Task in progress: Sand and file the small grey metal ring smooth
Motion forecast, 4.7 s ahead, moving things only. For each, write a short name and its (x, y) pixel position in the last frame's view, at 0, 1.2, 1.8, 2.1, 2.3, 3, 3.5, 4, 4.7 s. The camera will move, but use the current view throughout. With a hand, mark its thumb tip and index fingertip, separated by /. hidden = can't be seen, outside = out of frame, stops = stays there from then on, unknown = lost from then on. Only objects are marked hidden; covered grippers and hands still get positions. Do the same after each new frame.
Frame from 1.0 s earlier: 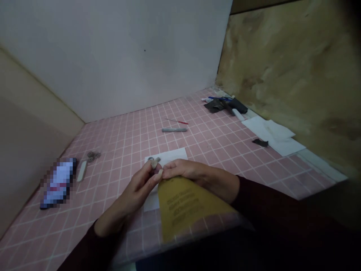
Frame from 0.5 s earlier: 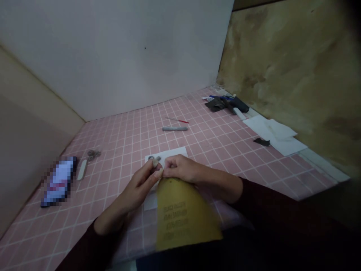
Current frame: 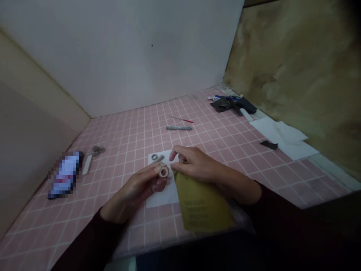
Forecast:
yellow sandpaper sheet: (200, 203) (186, 217) (187, 214) (188, 206) (188, 207) (200, 210) (184, 216) (195, 213) (189, 211)
pale pinkish ring: (164, 172) (158, 170) (159, 168) (164, 163) (161, 166) (160, 168) (158, 165) stops
left hand: (164, 168)/(165, 175) (162, 167)/(160, 170) (162, 166)/(159, 168) (153, 165)/(151, 161) (158, 169)/(161, 165) (160, 171)/(159, 172) (159, 168)/(162, 167) (157, 173)/(160, 172) (156, 170)/(158, 169)
right hand: (173, 165)/(172, 162) (157, 172)/(165, 173) (160, 170)/(166, 171) (162, 163)/(170, 163) (162, 163)/(170, 165) (157, 163)/(161, 171) (157, 169)/(161, 163) (157, 165)/(160, 170) (156, 166)/(159, 163)

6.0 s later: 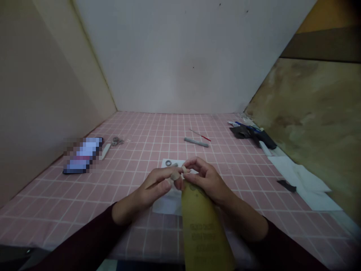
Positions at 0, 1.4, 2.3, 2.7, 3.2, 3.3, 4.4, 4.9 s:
yellow sandpaper sheet: (203, 228) (205, 227) (235, 222) (219, 229) (219, 204) (217, 197) (219, 191) (217, 190)
pale pinkish ring: (182, 174) hidden (187, 170) (180, 175) (171, 162) (169, 162) hidden hidden
left hand: (171, 185)/(179, 191) (194, 241)/(194, 221) (184, 178)/(184, 167) (182, 175)/(180, 174) (177, 163)/(171, 161) (176, 162)/(171, 159) unknown
right hand: (184, 175)/(185, 169) (186, 183)/(177, 176) (188, 170)/(183, 173) (182, 174)/(179, 176) (202, 166)/(205, 168) (203, 162)/(205, 166) (207, 156)/(214, 165) (205, 156)/(212, 165)

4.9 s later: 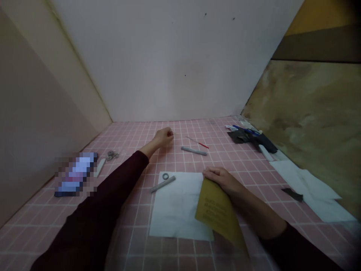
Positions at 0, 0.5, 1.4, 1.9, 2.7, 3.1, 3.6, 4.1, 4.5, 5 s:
yellow sandpaper sheet: (217, 211) (219, 219) (222, 239) (211, 245) (221, 252) (219, 255) (212, 258) (234, 261) (228, 260) (221, 265)
small grey metal ring: (165, 176) (165, 175) (185, 183) (187, 189) (190, 194) (189, 193) (190, 195) (192, 201) (191, 199) (190, 199)
left hand: (174, 138)/(174, 136) (162, 180)/(168, 179) (190, 192)/(185, 179) (191, 195)/(189, 188) (192, 203)/(192, 190) (192, 201)/(193, 190) (195, 203)/(190, 198) (197, 207)/(192, 198) (196, 205)/(190, 198) (195, 203)/(189, 200)

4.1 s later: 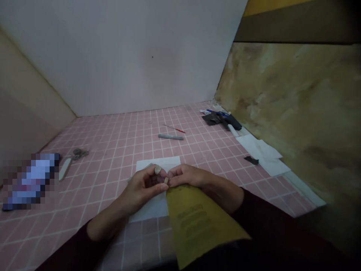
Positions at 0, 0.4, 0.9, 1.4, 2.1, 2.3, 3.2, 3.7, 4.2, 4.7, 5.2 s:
yellow sandpaper sheet: (200, 221) (195, 221) (188, 226) (181, 218) (186, 227) (182, 223) (178, 220) (170, 224) (169, 223) (172, 224) (176, 225)
small grey metal ring: (166, 181) (165, 180) (163, 180) (163, 178) (163, 178) (163, 178) (156, 182) (156, 180) (155, 181) (156, 181) (158, 178)
left hand: (167, 184)/(164, 178) (166, 183)/(162, 178) (165, 181)/(162, 180) (165, 179)/(160, 182) (166, 182)/(162, 183) (165, 177)/(161, 183) (159, 186)/(156, 184) (157, 183)/(154, 184) (157, 184)/(152, 187) (158, 184)/(155, 185) (159, 180)/(160, 180)
right hand: (165, 186)/(171, 184) (164, 183)/(172, 182) (163, 183)/(172, 182) (164, 182)/(172, 180) (163, 183)/(171, 182) (165, 181)/(172, 182) (154, 186)/(165, 188) (154, 185)/(167, 187) (156, 184)/(169, 187) unknown

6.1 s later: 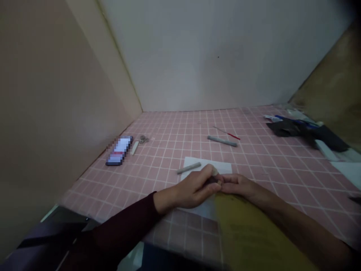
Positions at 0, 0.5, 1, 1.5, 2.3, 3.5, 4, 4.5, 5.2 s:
yellow sandpaper sheet: (253, 235) (228, 226) (229, 226) (227, 226) (229, 230) (230, 232) (224, 228) stops
left hand: (221, 187)/(218, 184) (221, 185)/(214, 178) (221, 188)/(211, 188) (219, 185)/(211, 185) (218, 180)/(209, 187) (220, 184)/(211, 185) (217, 185)/(211, 185) stops
right hand: (217, 186)/(219, 191) (217, 181)/(221, 186) (219, 185)/(226, 192) (214, 184)/(224, 191) stops

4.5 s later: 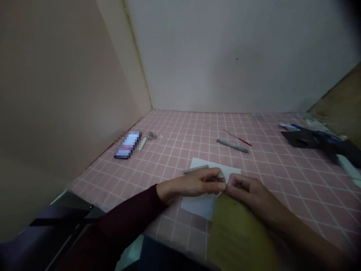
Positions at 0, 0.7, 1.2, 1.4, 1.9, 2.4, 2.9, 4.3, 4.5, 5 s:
yellow sandpaper sheet: (238, 235) (236, 235) (237, 239) (255, 243) (235, 235) (232, 233) (247, 235) (252, 250) (249, 247) (270, 251)
small grey metal ring: (226, 185) (225, 185) (226, 186) (226, 186) (225, 186) (225, 186) (225, 185) (229, 187) (231, 185) (233, 189)
right hand: (223, 188)/(233, 195) (222, 188)/(233, 194) (223, 189)/(234, 194) (224, 188)/(230, 193) (222, 187)/(233, 194) (223, 187)/(234, 194) (222, 189)/(231, 195) (228, 191)/(235, 195) (229, 189)/(237, 192) (230, 192)/(237, 195)

